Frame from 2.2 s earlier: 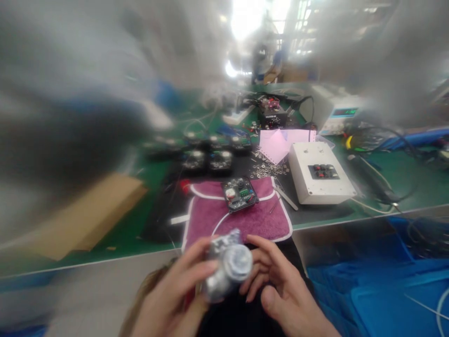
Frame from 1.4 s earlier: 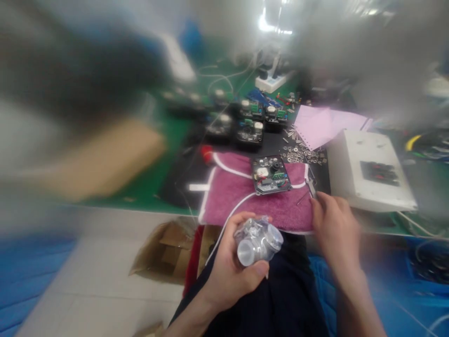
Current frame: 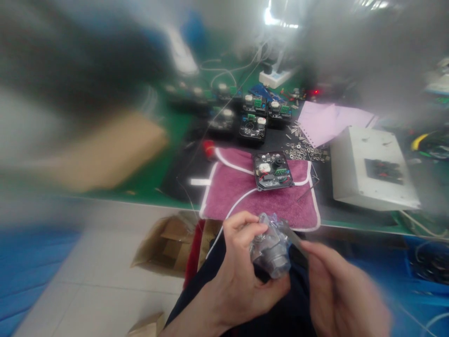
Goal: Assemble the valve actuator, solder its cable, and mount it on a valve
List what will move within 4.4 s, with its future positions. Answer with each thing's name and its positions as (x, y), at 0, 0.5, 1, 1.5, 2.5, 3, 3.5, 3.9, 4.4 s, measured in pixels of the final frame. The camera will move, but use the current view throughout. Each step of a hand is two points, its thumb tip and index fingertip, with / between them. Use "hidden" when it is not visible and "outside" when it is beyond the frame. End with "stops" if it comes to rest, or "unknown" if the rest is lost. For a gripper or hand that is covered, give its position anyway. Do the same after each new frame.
silver metal valve: (270, 249) (270, 248) (264, 253) (286, 251) (300, 226) (299, 226) (302, 234) (300, 243) (310, 238)
clear plastic wrap: (270, 242) (270, 240) (264, 245) (288, 244) (300, 226) (298, 224) (301, 231) (300, 243) (306, 237)
small flat wrench: (295, 239) (294, 235) (332, 183) (324, 191) stops
left hand: (272, 263)/(264, 228) (266, 258)/(270, 236) (267, 267)/(259, 229) (287, 269)/(283, 224) (282, 240)/(294, 215) (283, 237)/(292, 225) (284, 222)/(287, 219) (268, 203)/(264, 210) (280, 231)/(289, 222)
right hand: (310, 259)/(299, 248) (308, 237)/(299, 224) (330, 193)/(335, 181) (307, 249)/(280, 228) (282, 240)/(298, 200) (288, 239)/(298, 203) (286, 242)/(299, 205) (284, 253)/(307, 219) (313, 261)/(314, 214)

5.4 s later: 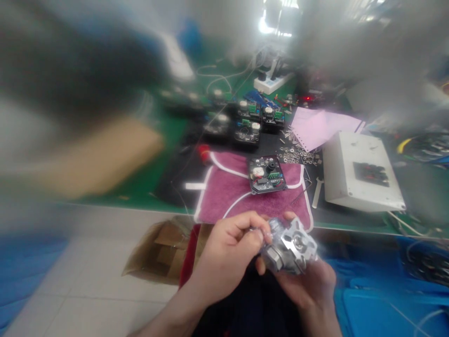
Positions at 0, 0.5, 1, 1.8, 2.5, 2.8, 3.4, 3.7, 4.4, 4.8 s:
silver metal valve: (290, 247) (272, 249) (239, 219) (228, 227) (248, 240) (261, 242) (275, 240) (313, 264) (309, 253) (308, 247)
clear plastic wrap: (283, 242) (265, 241) (233, 213) (222, 219) (239, 230) (253, 234) (273, 234) (303, 255) (308, 259) (294, 244)
left hand: (262, 234)/(268, 242) (239, 205)/(240, 218) (220, 174)/(212, 191) (156, 178)/(152, 200) (203, 232)/(216, 224) (240, 230)/(240, 236) (256, 229)/(256, 240) (291, 247)/(284, 257) (294, 247)/(293, 259) (276, 241)/(284, 253)
right hand: (314, 253)/(278, 209) (286, 254)/(268, 225) (230, 214)/(237, 195) (221, 224)/(229, 201) (245, 246)/(251, 212) (249, 253)/(265, 213) (273, 256)/(284, 221) (325, 242)/(305, 236) unknown

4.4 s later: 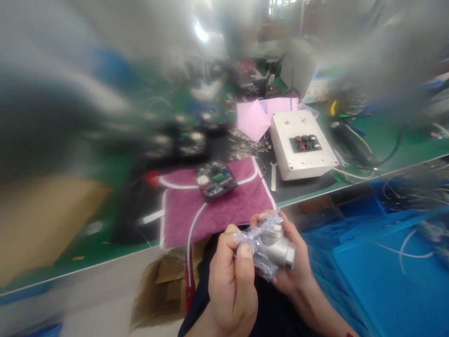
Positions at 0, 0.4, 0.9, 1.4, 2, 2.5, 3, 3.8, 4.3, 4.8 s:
silver metal valve: (264, 239) (260, 234) (260, 242) (277, 256) (296, 233) (289, 252) (318, 269) (386, 299) (366, 276) (347, 253)
clear plastic wrap: (260, 246) (244, 237) (257, 246) (246, 268) (290, 239) (267, 217) (235, 194) (337, 190) hidden hidden
left hand: (241, 241)/(249, 251) (222, 243)/(234, 250) (239, 260)/(247, 265) unknown

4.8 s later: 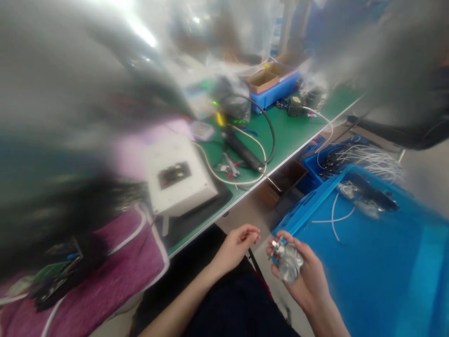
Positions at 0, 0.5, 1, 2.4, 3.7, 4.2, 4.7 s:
silver metal valve: (241, 285) (210, 273) outside outside outside outside outside
left hand: (258, 234)/(259, 233) outside/(158, 318) outside outside outside outside outside

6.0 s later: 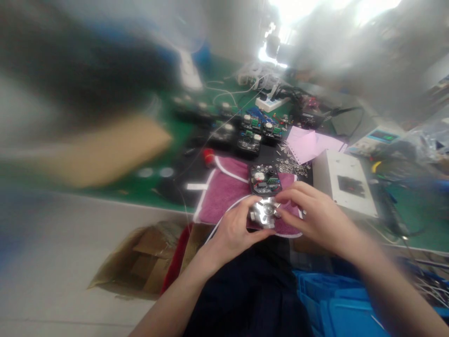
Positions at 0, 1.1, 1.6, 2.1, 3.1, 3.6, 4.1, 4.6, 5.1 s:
silver metal valve: (265, 213) (230, 202) (231, 202) (233, 201) (254, 210) (253, 209) (273, 229) (250, 234) (249, 238)
black actuator with circuit board and white cable: (265, 180) (265, 180) (265, 180) (265, 180) (263, 179) (265, 178) (263, 184) (235, 220) (234, 231)
right hand: (283, 208)/(280, 204) (280, 209)/(267, 198) unknown

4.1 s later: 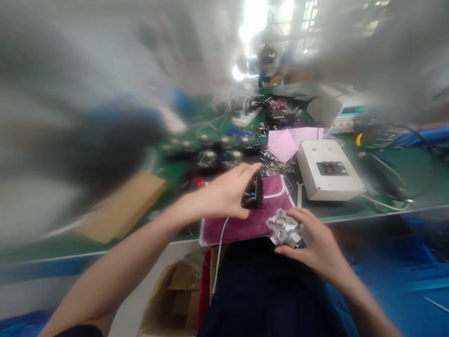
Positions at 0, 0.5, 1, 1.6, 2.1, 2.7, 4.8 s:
silver metal valve: (284, 229) (275, 240) (276, 244) (273, 250) (262, 221) (271, 205) (274, 205)
black actuator with circuit board and white cable: (251, 192) (237, 233) (241, 242) (237, 251) (234, 214) (257, 193) (271, 183)
left hand: (247, 208)/(264, 164) (216, 248)/(249, 206) (211, 252)/(250, 215) (211, 261)/(246, 221) (220, 223)/(251, 191) (245, 186)/(286, 190) unknown
right hand: (278, 244)/(285, 214) (269, 254)/(268, 218) (268, 257)/(269, 220) (262, 269)/(260, 226) (249, 232)/(255, 203) (256, 206)/(270, 185) unknown

